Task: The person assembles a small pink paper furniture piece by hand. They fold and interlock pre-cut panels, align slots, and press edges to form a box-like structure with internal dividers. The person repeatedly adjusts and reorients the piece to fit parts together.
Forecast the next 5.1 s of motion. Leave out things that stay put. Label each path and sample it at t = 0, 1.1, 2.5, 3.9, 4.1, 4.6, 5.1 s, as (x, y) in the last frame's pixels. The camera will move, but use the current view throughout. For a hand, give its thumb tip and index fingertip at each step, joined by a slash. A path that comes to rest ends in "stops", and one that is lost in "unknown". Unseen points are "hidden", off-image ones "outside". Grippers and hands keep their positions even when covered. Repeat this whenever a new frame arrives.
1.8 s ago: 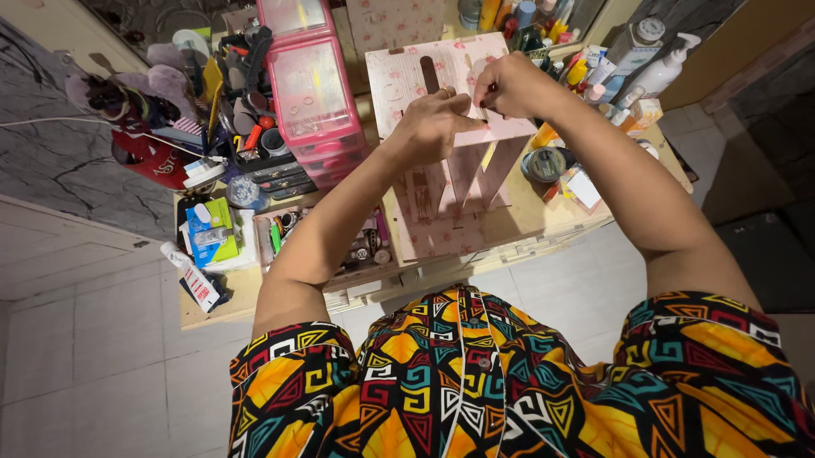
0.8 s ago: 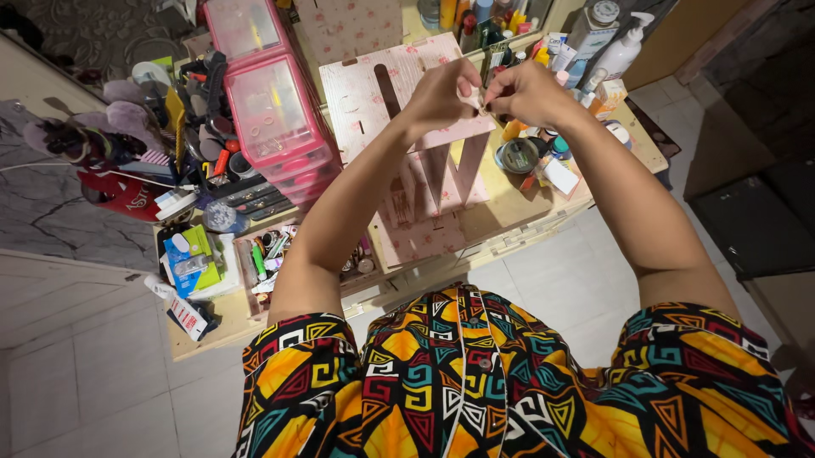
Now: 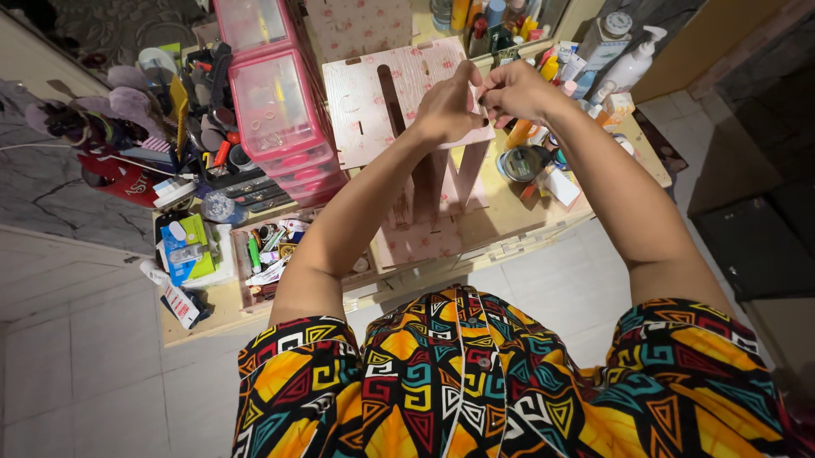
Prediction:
pink floral organizer box: (410, 127) (414, 121) (410, 133) (387, 150) (393, 159) (412, 172) (425, 172)
pink floral divider panel: (420, 242) (420, 242) (420, 242) (420, 242) (420, 242) (396, 271) (437, 272)
left hand: (477, 121)/(472, 82) (345, 110)/(337, 91) (331, 159)/(305, 140) (319, 165)/(298, 138) (322, 169)/(301, 141) (343, 180)/(326, 148) (360, 166)/(339, 146)
right hand: (484, 100)/(479, 101) (439, 135)/(415, 107) (504, 75)/(494, 71) (467, 162)/(466, 154) (467, 185)/(467, 167) (434, 270)/(460, 255) (481, 263)/(482, 255)

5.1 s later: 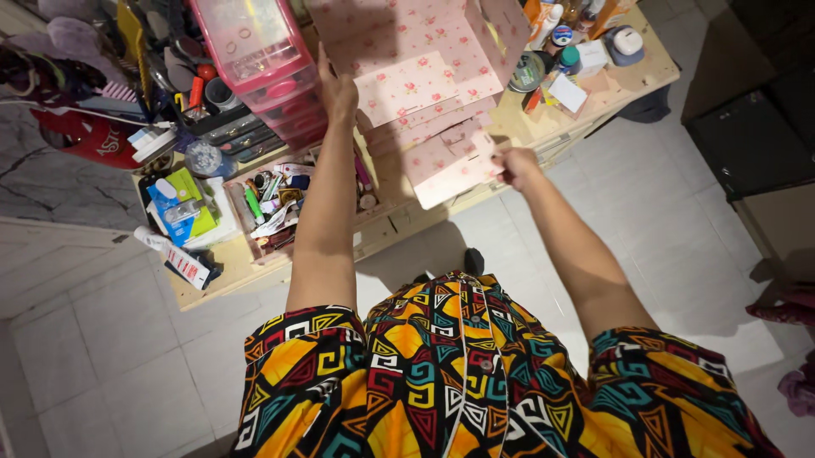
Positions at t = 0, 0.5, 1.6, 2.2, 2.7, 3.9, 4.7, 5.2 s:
pink floral organizer box: (420, 61) (396, 46) (372, 39) (385, 34) (385, 34) (381, 29) (385, 26) (389, 25)
pink floral divider panel: (452, 165) (504, 84) outside outside (421, 34) (419, 9) (424, 10) (427, 12)
left hand: (347, 62)/(319, 41) (362, 71)/(338, 32) (393, 100)/(394, 57) (389, 24)/(382, 14) (385, 15)/(378, 14) (378, 96)/(381, 65) (382, 110)/(383, 68) (385, 111)/(382, 68)
right hand: (491, 157)/(490, 149) (550, 76)/(552, 69) outside outside (442, 117)/(420, 49) (432, 37)/(428, 10) (438, 33)/(438, 1) (436, 36)/(430, 10)

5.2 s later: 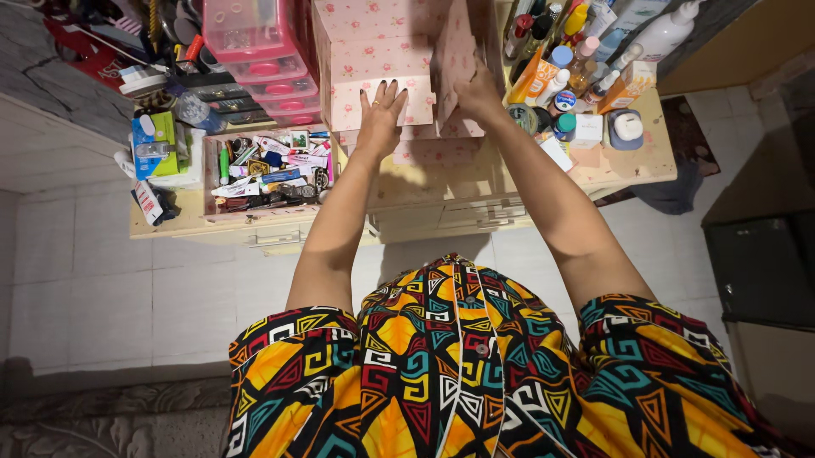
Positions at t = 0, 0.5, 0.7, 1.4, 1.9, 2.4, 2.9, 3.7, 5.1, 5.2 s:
pink floral organizer box: (405, 66) (402, 85) (402, 85) (402, 85) (402, 85) (402, 85) (402, 85) (418, 63) (418, 97) (419, 95)
pink floral divider panel: (455, 61) (472, 46) (471, 42) (437, 45) (450, 24) (436, 46) (460, 60) (464, 62) (468, 75) (470, 74)
left hand: (396, 132)/(404, 93) (410, 83)/(405, 53) (414, 72)/(413, 56) (378, 62)/(378, 52) (377, 2)/(373, 11) unknown
right hand: (461, 83)/(464, 58) (488, 48)/(487, 31) (491, 46)/(483, 28) (494, 58)/(492, 40) (496, 66)/(492, 49) (499, 44)/(492, 27) (458, 90)/(468, 45) (466, 85)/(463, 66) (462, 65)/(463, 43) (464, 64)/(465, 38)

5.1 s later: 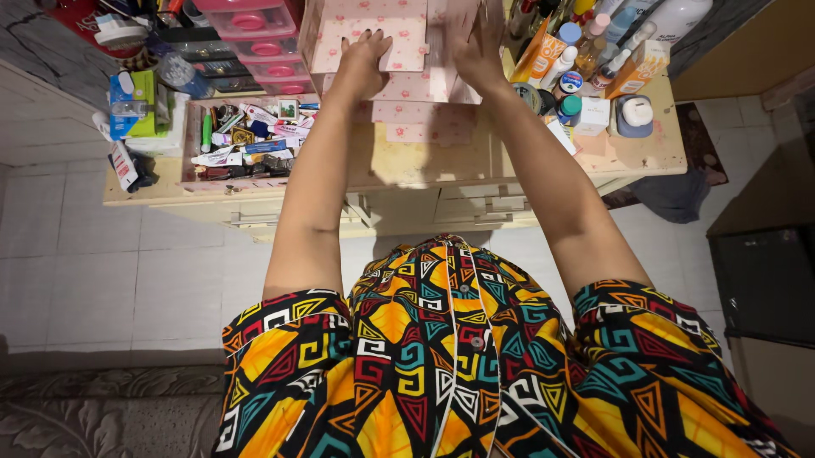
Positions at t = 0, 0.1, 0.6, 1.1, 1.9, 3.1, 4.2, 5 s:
pink floral organizer box: (401, 45) (402, 42) (400, 34) (400, 29) outside (405, 16) (393, 31) (408, 33)
pink floral divider panel: (461, 38) (462, 36) (464, 27) (460, 20) outside (461, 7) outside outside
left hand: (387, 79)/(390, 42) (386, 74)/(389, 38) (386, 62)/(388, 30) (384, 69)/(390, 47) (388, 53)/(392, 30) (396, 88)/(402, 65) (323, 58)/(318, 58) (329, 71)/(325, 72)
right hand: (454, 27)/(457, 3) (457, 24)/outside (468, 13)/outside (472, 7)/outside (486, 2)/outside (463, 27)/outside outside (536, 16)/(542, 18)

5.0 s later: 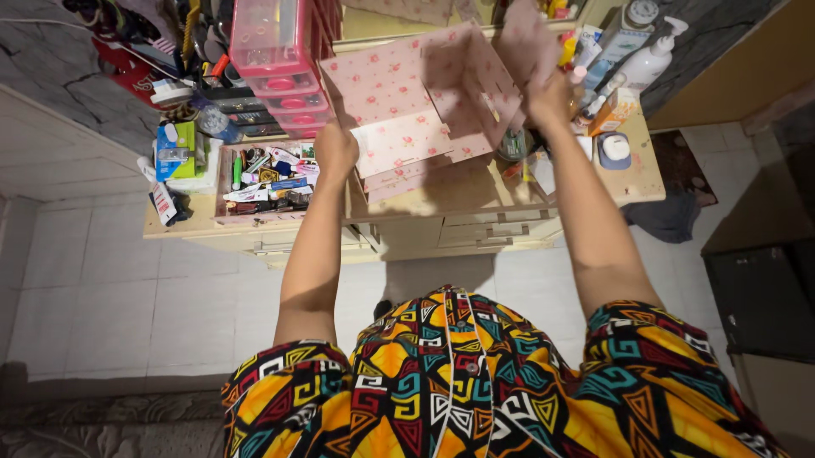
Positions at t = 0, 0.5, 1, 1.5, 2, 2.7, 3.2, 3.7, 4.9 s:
pink floral organizer box: (418, 104) (433, 115) (428, 116) (424, 108) (424, 112) (421, 120) (421, 111) (408, 100) (444, 74)
left hand: (345, 133)/(341, 133) (359, 157)/(351, 152) (348, 144)/(344, 146) (342, 106)/(328, 88) (320, 95)/(321, 93) (331, 34)/(317, 29) (355, 1)/outside outside outside
right hand: (532, 79)/(538, 80) (507, 91)/(502, 91) (518, 77)/(502, 68) (507, 76)/(508, 80) (508, 56)/(510, 66) (488, 42)/(490, 47) (477, 48)/(482, 42) (446, 66)/(435, 53) (470, 1)/outside

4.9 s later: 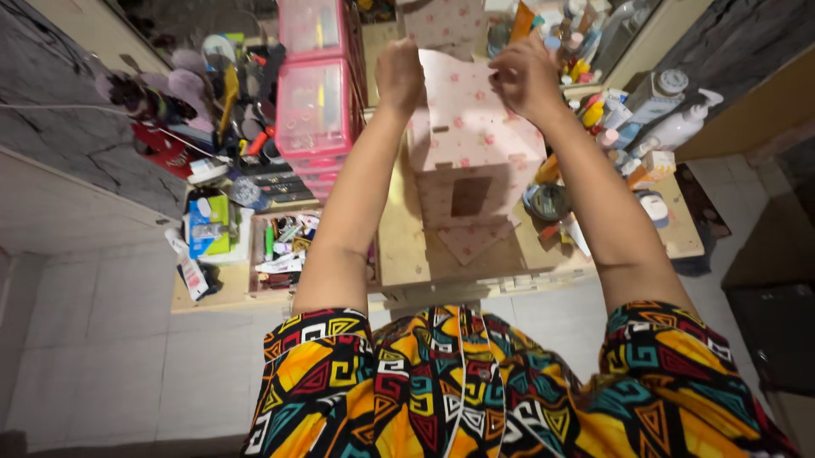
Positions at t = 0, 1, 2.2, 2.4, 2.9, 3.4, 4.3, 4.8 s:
pink floral organizer box: (474, 140) (451, 141) (465, 139) (467, 138) (466, 138) (462, 127) (467, 134) (467, 134)
left hand: (405, 59)/(410, 58) (321, 85)/(319, 90) (407, 138)/(409, 128) (409, 141)/(410, 129) (402, 138)/(403, 127) (384, 153)/(385, 148) (335, 145)/(335, 133) (306, 121)/(308, 112)
right hand: (498, 81)/(496, 73) (475, 90)/(477, 92) (436, 125)/(432, 123) (435, 126)/(439, 123) (434, 127)/(437, 119) (442, 111)/(444, 106) (344, 97)/(341, 94) (340, 92)/(334, 92)

